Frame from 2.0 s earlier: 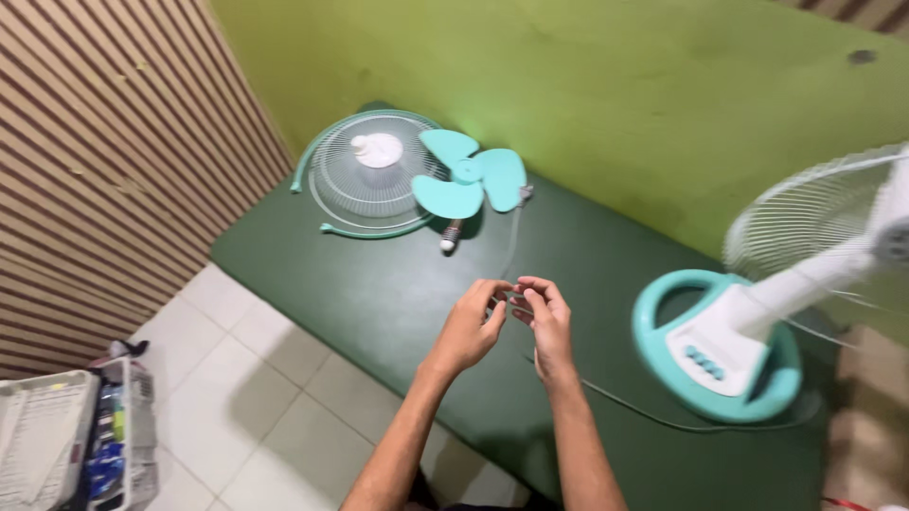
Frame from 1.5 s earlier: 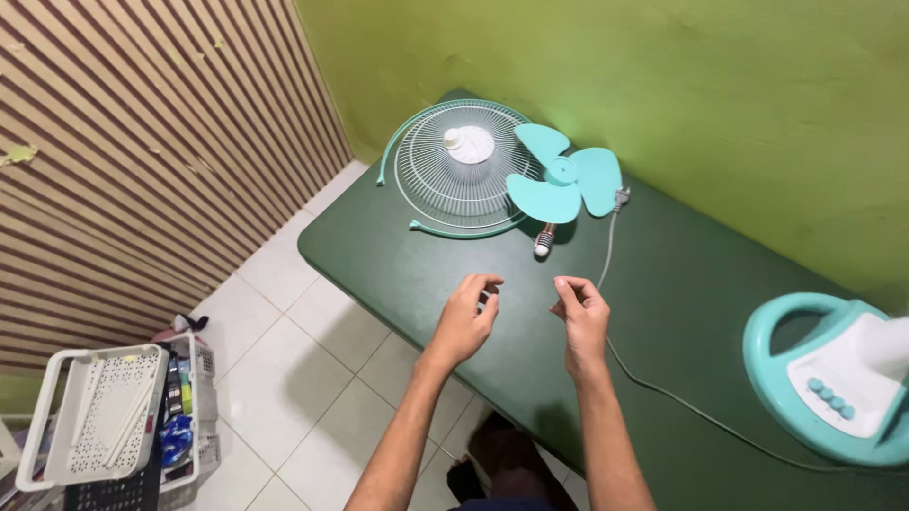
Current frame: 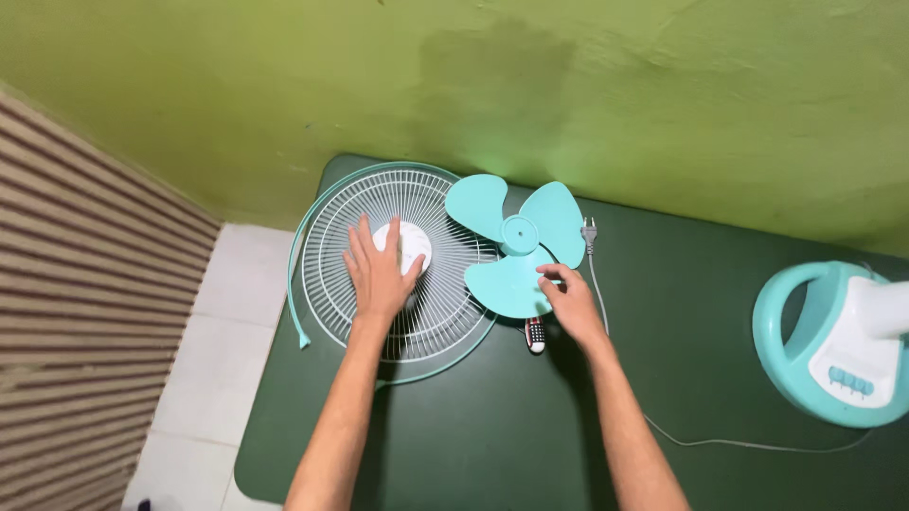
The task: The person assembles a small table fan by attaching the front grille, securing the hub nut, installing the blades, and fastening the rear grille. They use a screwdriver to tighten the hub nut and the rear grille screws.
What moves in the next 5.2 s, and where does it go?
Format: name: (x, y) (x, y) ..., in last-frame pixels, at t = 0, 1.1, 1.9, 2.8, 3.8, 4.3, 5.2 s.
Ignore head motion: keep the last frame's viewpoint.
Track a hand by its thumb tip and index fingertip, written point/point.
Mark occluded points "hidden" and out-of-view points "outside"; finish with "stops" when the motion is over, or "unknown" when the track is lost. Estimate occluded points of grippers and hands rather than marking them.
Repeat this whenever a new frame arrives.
teal three-blade fan propeller: (520, 234) (508, 233) (563, 250) (692, 333) outside outside outside
white hub nut: hidden hidden (387, 242) (434, 222) stops
left hand: (420, 260)/(392, 222) (393, 263)/(403, 228) (395, 258)/(379, 227) (518, 266)/(506, 238) outside outside outside
right hand: (542, 281)/(539, 271) (492, 252)/(523, 206) (538, 266)/(589, 231) (669, 344)/(742, 333) outside outside outside

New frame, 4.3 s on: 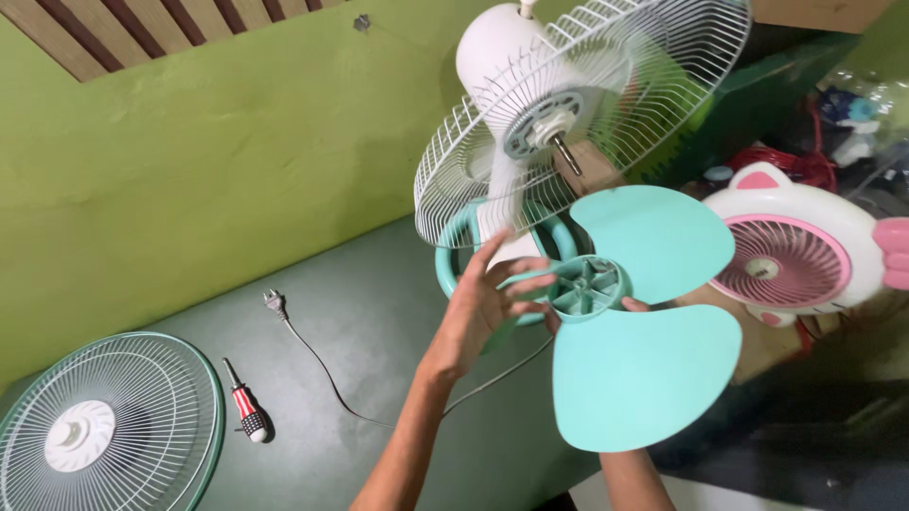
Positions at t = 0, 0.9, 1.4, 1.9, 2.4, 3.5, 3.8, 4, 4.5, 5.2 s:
teal three-blade fan propeller: (585, 288) (571, 218) (558, 202) (565, 184) (565, 181) (541, 182) (540, 175) (540, 166) (533, 166) (531, 153)
white and teal table fan body with rear grille: (511, 168) (511, 168) (511, 168) (511, 168) (511, 168) (507, 176) (503, 174) (502, 171) (501, 177) (465, 248)
left hand: (485, 281)/(506, 231) (544, 168)/(533, 152) (579, 156)/(565, 136) (559, 159)/(551, 151) (517, 175)/(513, 162) (417, 187)/(420, 156) (415, 194)/(423, 160) (409, 195)/(422, 162) (414, 200)/(427, 162) (423, 305)/(429, 289)
right hand: (571, 318)/(602, 281) (591, 249)/(605, 212) (566, 225)/(584, 188) (570, 214)/(596, 166) (557, 187)/(594, 129) (548, 204)/(582, 141) (543, 195)/(569, 143) (541, 191)/(562, 140) (528, 181)/(587, 113) (451, 291)/(442, 281)

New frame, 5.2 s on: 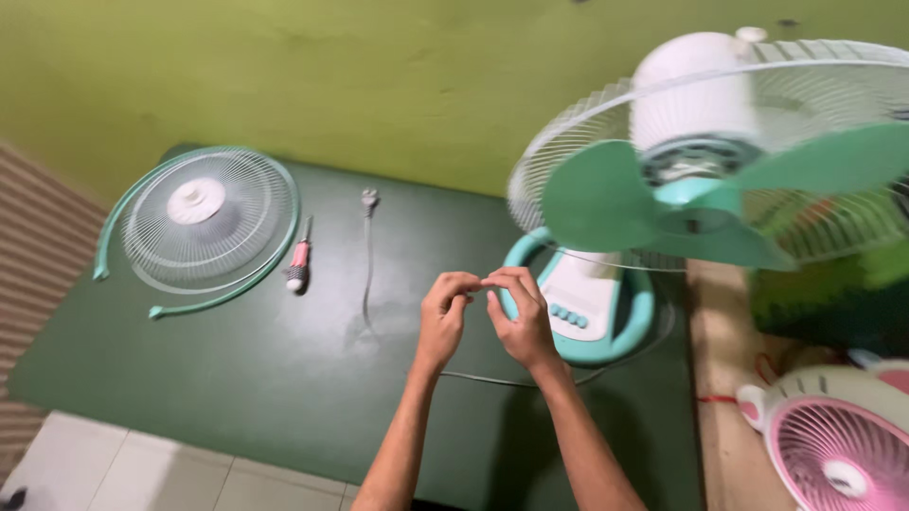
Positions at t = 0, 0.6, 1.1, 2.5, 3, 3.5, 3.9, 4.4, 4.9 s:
teal three-blade fan propeller: (693, 210) (693, 210) (693, 210) (693, 210) (693, 210) (693, 210) (693, 210) (693, 210) (694, 238)
white hub nut: (190, 196) (190, 196) (190, 196) (221, 197) (295, 230) (418, 250) (536, 283) (715, 317) (722, 262)
left hand: (463, 290)/(477, 281) (235, 273)/(232, 270) (166, 244)/(168, 235) (207, 256)/(185, 219) (236, 247)/(212, 213) (347, 234)/(353, 207) (473, 244)/(482, 224) (676, 263)/(702, 201) (682, 248)/(709, 199)
right hand: (491, 295)/(489, 282) (277, 258)/(276, 249) (196, 222)/(197, 220) (212, 195)/(227, 183) (307, 223)/(301, 218) (434, 243)/(427, 233) (560, 288)/(553, 265) (733, 326)/(737, 303) (694, 265)/(732, 253)

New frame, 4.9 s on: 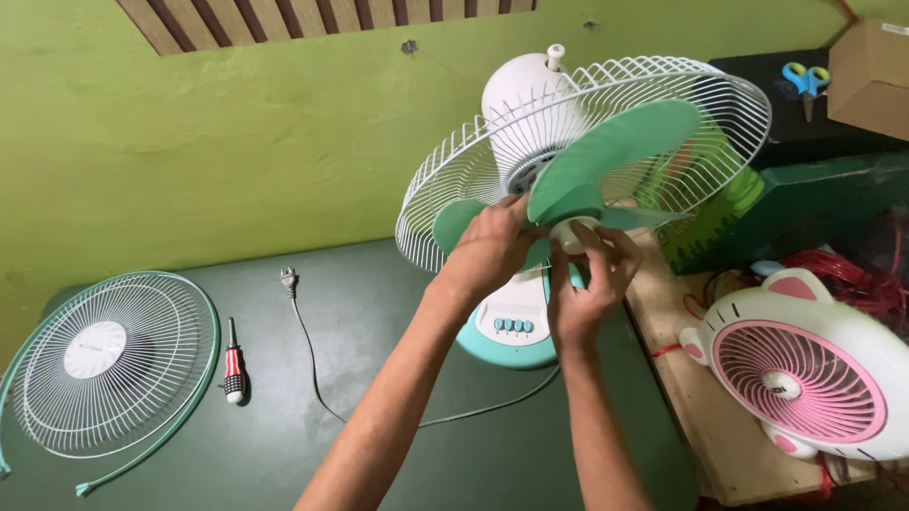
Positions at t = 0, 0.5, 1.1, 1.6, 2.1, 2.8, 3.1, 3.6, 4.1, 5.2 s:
white hub nut: (574, 234) (562, 230) (569, 221) (583, 216) (594, 224) (582, 224) (576, 223) (581, 227) (578, 220) (567, 214)
left hand: (541, 233)/(545, 186) (536, 232)/(541, 178) (541, 226)/(544, 173) (554, 222)/(548, 201) (561, 229)/(551, 208) (557, 226)/(545, 201) (543, 234)/(535, 216) (507, 253)/(496, 238) (444, 221)/(428, 206) (442, 220)/(432, 217)
right hand: (556, 244)/(576, 225) (546, 247)/(569, 222) (561, 239)/(580, 215) (575, 231)/(611, 217) (600, 237)/(597, 220) (593, 236)/(608, 221) (613, 226)/(551, 247) (580, 231)/(600, 221) (560, 243)/(578, 223) (551, 240)/(573, 215)

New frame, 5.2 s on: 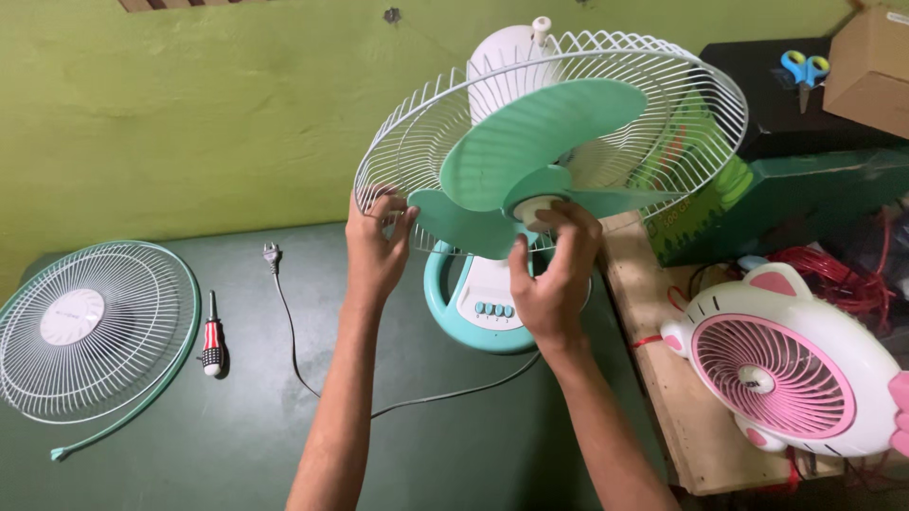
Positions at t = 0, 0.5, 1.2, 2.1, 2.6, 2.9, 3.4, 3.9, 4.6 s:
right hand: (521, 238)/(544, 212) (542, 239)/(527, 227) (571, 239)/(572, 214) (567, 245)/(568, 214) (558, 216)/(509, 220) (566, 205)/(521, 215) (567, 209)/(523, 211) (573, 214)/(524, 232) (563, 211)/(514, 211)

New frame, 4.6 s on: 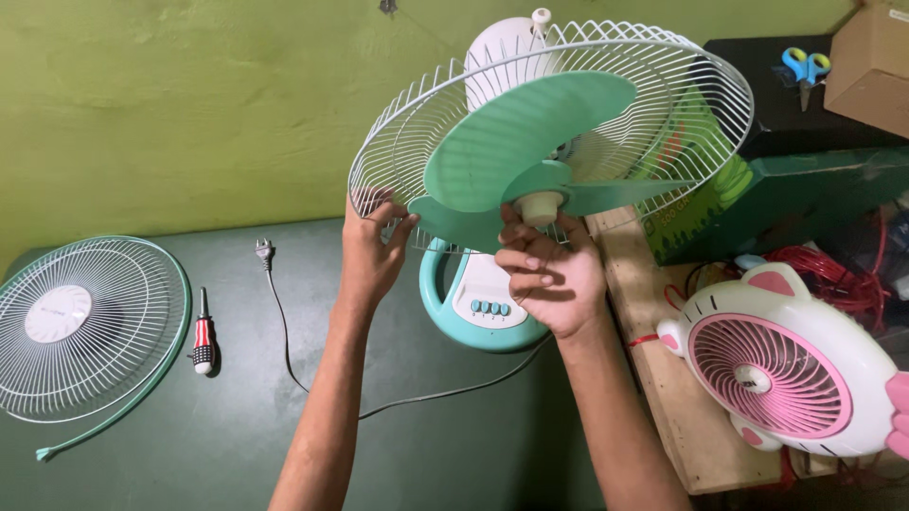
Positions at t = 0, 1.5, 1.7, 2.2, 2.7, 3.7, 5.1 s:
teal three-blade fan propeller: (537, 190) (562, 198) stops
white hub nut: (538, 209) (569, 221) stops
white and teal table fan body with rear grille: (506, 187) (515, 192) (515, 192) (515, 192) (523, 190) (537, 187) (564, 165)
left hand: (415, 220)/(404, 214) (421, 263)/(419, 233) (434, 305)/(433, 289) (418, 340)/(409, 338) (430, 335)/(424, 337) (460, 327)/(445, 322) (471, 291)/(454, 299)
right hand: (560, 211)/(510, 211) (578, 239)/(554, 251) (577, 245)/(563, 254) (675, 154)/(727, 126) (685, 156)/(688, 139) (696, 157)/(687, 139) (752, 189)/(763, 144)

